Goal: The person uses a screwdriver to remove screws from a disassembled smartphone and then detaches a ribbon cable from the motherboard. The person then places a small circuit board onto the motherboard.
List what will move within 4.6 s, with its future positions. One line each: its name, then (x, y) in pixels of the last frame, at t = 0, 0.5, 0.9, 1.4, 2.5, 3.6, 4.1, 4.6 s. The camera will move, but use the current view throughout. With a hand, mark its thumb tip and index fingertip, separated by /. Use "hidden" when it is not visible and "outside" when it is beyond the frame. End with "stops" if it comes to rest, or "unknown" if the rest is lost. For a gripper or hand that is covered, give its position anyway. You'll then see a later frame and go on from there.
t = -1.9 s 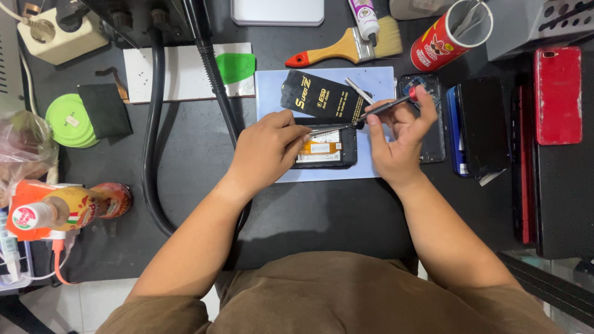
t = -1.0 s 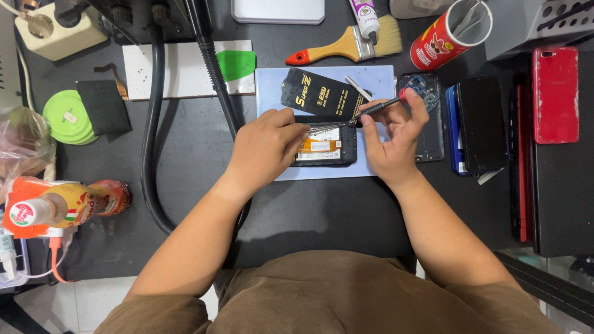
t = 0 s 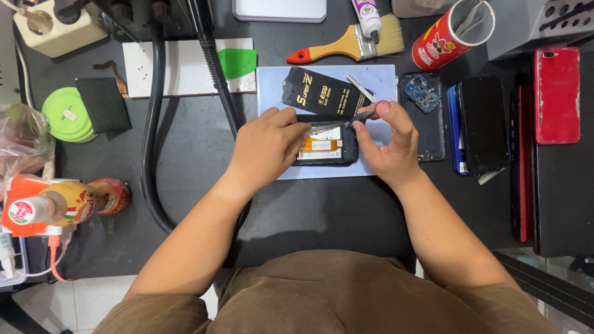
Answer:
black screwdriver with red cap: (365, 116) (366, 115) (366, 114) (364, 115) (365, 111) (363, 112) (354, 120) (370, 106)
left hand: (305, 138)/(306, 129) (304, 136)/(305, 129) (304, 135)/(304, 128) (304, 137)/(304, 129) (305, 138)/(303, 131) (305, 138)/(303, 130) (304, 137)/(303, 131) (298, 132)/(297, 120)
right hand: (357, 123)/(380, 107) (359, 121)/(383, 106) (367, 120)/(388, 104) (357, 120)/(381, 106) (354, 120)/(384, 100) (357, 121)/(381, 101) (347, 124)/(360, 112) (367, 113)/(396, 84)

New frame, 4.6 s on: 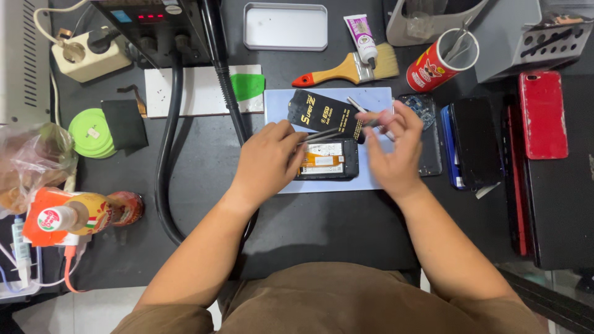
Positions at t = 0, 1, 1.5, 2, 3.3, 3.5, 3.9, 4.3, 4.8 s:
black screwdriver with red cap: (369, 123) (332, 133) (354, 140) stops
metal tweezers: (313, 138) (297, 110) (302, 114) (307, 119) stops
opened smartphone with orange ribbon cables: (314, 161) (313, 157) (315, 160) (315, 162) (329, 147) (328, 146) (326, 152) (325, 160) (321, 161)
black Super Z screen protector card: (328, 115) (328, 115) (330, 114) (325, 133) (331, 130) stops
left hand: (303, 147)/(303, 137) (282, 137)/(294, 121) (291, 131)/(295, 108) (293, 130)/(294, 106) (316, 145)/(317, 124) (331, 175)/(312, 120) (320, 185)/(318, 130) (319, 191)/(321, 137) (315, 194)/(323, 141)
right hand: (367, 130)/(392, 104) (329, 183)/(319, 139) (329, 189)/(325, 141) (326, 183)/(321, 139) (339, 159)/(346, 131) (338, 160)/(361, 128) (345, 164)/(366, 137) (352, 180)/(341, 163) (358, 182)/(353, 177)

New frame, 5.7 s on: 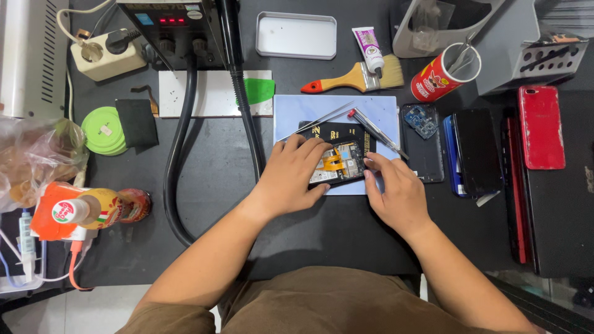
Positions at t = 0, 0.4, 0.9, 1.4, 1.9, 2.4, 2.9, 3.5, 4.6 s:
small blue circuit board: (421, 122) (421, 122) (421, 122) (421, 122) (420, 127) (378, 138) (348, 160) stops
left hand: (324, 190)/(326, 145) (324, 189)/(325, 144) (323, 189)/(324, 143) (324, 190)/(324, 144) (324, 191)/(324, 144) (331, 185)/(337, 150) (333, 180)/(329, 152) (326, 165)/(324, 154) (328, 163)/(328, 155)
right hand: (368, 173)/(369, 155) (365, 175)/(368, 159) (361, 176)/(366, 162) (415, 141)/(428, 122) (417, 140)/(426, 123) (385, 144)/(386, 137) (357, 170)/(354, 158) (356, 181)/(354, 155) (351, 184)/(350, 160)

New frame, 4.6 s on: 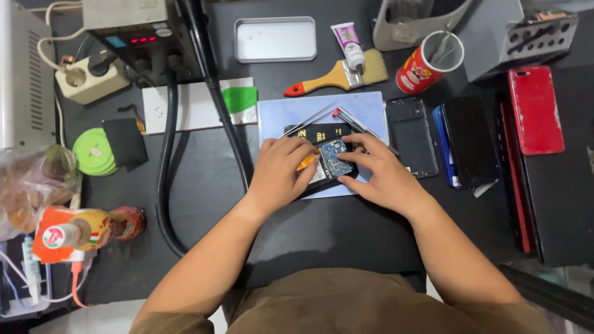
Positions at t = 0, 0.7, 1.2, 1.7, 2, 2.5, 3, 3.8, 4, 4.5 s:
left hand: (316, 163)/(315, 155) (317, 166)/(315, 156) (316, 165)/(314, 157) (317, 166)/(315, 157) (316, 167)/(315, 157) (316, 167)/(315, 157) (316, 165)/(315, 157) (315, 166)/(313, 156) (315, 166)/(313, 155) (314, 175)/(318, 156)
right hand: (342, 182)/(339, 158) (336, 185)/(335, 149) (341, 184)/(339, 150) (341, 185)/(342, 150) (344, 184)/(344, 150) (345, 184)/(341, 154) (344, 185)/(337, 159) (350, 198)/(339, 177) stops

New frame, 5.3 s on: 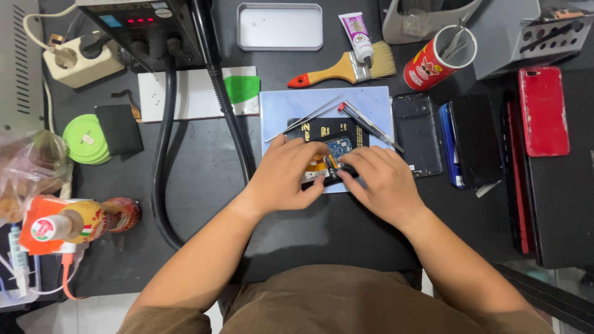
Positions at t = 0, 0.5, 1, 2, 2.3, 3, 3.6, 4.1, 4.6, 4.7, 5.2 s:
left hand: (321, 180)/(327, 154) (320, 185)/(326, 169) (318, 179)/(322, 171) (323, 174)/(323, 168) (323, 175)/(323, 168) (321, 175)/(321, 167) (322, 176)/(322, 168) (322, 175)/(323, 166) (316, 176)/(330, 156) (313, 177)/(330, 162) (314, 178)/(327, 167)
right hand: (342, 176)/(346, 161) (343, 151)/(345, 144) (349, 173)/(345, 162) (347, 174)/(337, 157) (344, 172)/(338, 160) (350, 176)/(335, 157) (353, 181)/(343, 168) (355, 189)/(341, 169) (359, 182)/(348, 165) (362, 181)/(351, 165) (356, 190)/(340, 174)

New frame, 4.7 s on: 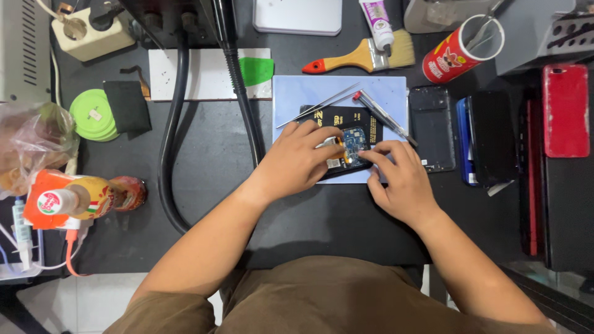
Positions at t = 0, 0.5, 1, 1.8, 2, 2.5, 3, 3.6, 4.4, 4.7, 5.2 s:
right hand: (372, 171)/(362, 154) (365, 180)/(350, 163) (361, 182)/(348, 164) (366, 187)/(349, 167) (365, 184)/(349, 165) (365, 184)/(350, 164) (364, 188)/(348, 163) (366, 188)/(350, 165) (368, 187)/(350, 164) (363, 185)/(349, 161) (363, 192)/(350, 164)

